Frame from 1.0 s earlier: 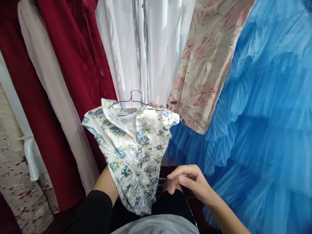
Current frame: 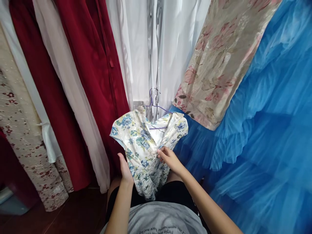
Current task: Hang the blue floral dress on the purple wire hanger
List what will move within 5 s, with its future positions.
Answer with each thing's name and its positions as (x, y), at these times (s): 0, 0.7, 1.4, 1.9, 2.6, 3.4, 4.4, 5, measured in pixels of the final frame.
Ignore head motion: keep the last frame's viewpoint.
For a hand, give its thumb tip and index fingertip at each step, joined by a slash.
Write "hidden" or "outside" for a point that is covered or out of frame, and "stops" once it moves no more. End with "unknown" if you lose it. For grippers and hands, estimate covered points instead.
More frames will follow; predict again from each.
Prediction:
blue floral dress: (148, 150) (154, 145) (159, 142) (153, 148) (153, 148) (154, 142) (163, 172) (173, 145)
right hand: (157, 150)/(159, 155) (160, 156)/(161, 163) (160, 159)/(166, 163) (159, 129)/(160, 136) (155, 114)/(154, 122) (155, 129)/(156, 135) (165, 147)/(167, 151) (181, 112)/(183, 115)

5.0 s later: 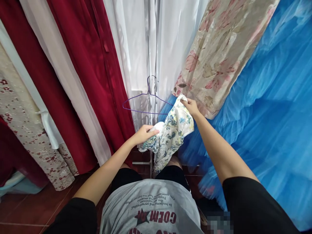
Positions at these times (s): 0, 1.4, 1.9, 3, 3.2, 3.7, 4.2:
blue floral dress: (170, 133) (153, 131) (119, 158) (149, 135) stops
purple wire hanger: (150, 100) (135, 92) (133, 117) (155, 96) stops
left hand: (159, 132)/(154, 136) (130, 97)/(130, 102) (144, 99)/(151, 109) (125, 132)/(129, 131) (137, 141)/(129, 136) (132, 147)/(131, 147) (131, 149)/(132, 149)
right hand: (179, 101)/(181, 104) (167, 90)/(171, 99) (154, 141)/(154, 118) (178, 117)/(182, 108) (171, 127)/(175, 116) (154, 134)/(154, 140) (154, 135)/(156, 138)

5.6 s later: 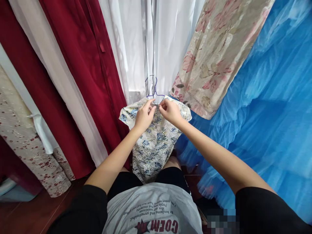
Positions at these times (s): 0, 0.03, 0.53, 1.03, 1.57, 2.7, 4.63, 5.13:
blue floral dress: (154, 136) (154, 136) (156, 131) (162, 134) (174, 132) (148, 140) (160, 137) (150, 136)
purple wire hanger: (156, 95) (156, 95) (156, 95) (156, 95) (156, 95) (156, 95) (148, 92) (147, 95)
left hand: (155, 109)/(157, 103) (156, 107)/(157, 104) (137, 93)/(137, 95) (136, 128)/(137, 130) (180, 134)/(182, 134) (127, 116)/(126, 120) (145, 112)/(137, 92) unknown
right hand: (160, 107)/(160, 108) (160, 107)/(160, 108) (155, 117)/(157, 119) unknown

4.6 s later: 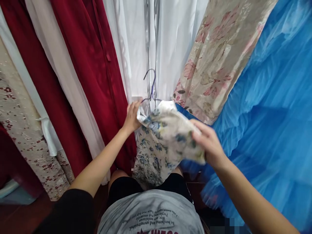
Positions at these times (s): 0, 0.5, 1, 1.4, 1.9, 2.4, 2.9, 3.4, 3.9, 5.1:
blue floral dress: (161, 142) (152, 140) (145, 139) (144, 139) (145, 136) (147, 136) (148, 141) (146, 139) (148, 139) (172, 166)
right hand: (195, 130)/(184, 127) (179, 193)/(162, 174) (158, 146)/(159, 147) (156, 146)/(158, 149) (155, 136)/(157, 138) (157, 102)/(157, 105) (155, 109)/(159, 112) (150, 113)/(150, 117) (150, 116)/(153, 120) (178, 142)/(178, 142)

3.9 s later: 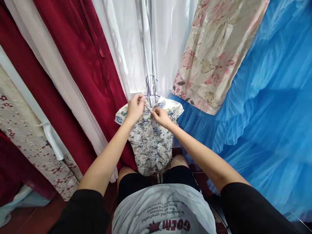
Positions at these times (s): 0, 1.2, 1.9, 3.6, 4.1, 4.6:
blue floral dress: (151, 135) (179, 160) (154, 141) (149, 137) (152, 134) (148, 128)
left hand: (143, 97)/(143, 100) (168, 152)/(166, 156) (133, 137)/(130, 140) (115, 111)/(118, 106) (111, 111)/(117, 111) (129, 99)/(127, 99)
right hand: (151, 112)/(154, 115) (183, 135)/(183, 135) (166, 109)/(167, 109) (165, 119)/(162, 120) unknown

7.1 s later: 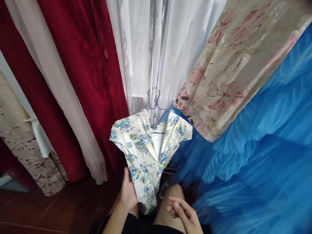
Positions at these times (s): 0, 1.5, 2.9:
left hand: (126, 172)/(145, 168) (146, 182)/(145, 173) (157, 125)/(157, 129)
right hand: (174, 205)/(167, 201) (153, 179)/(155, 193) (158, 128)/(157, 135)

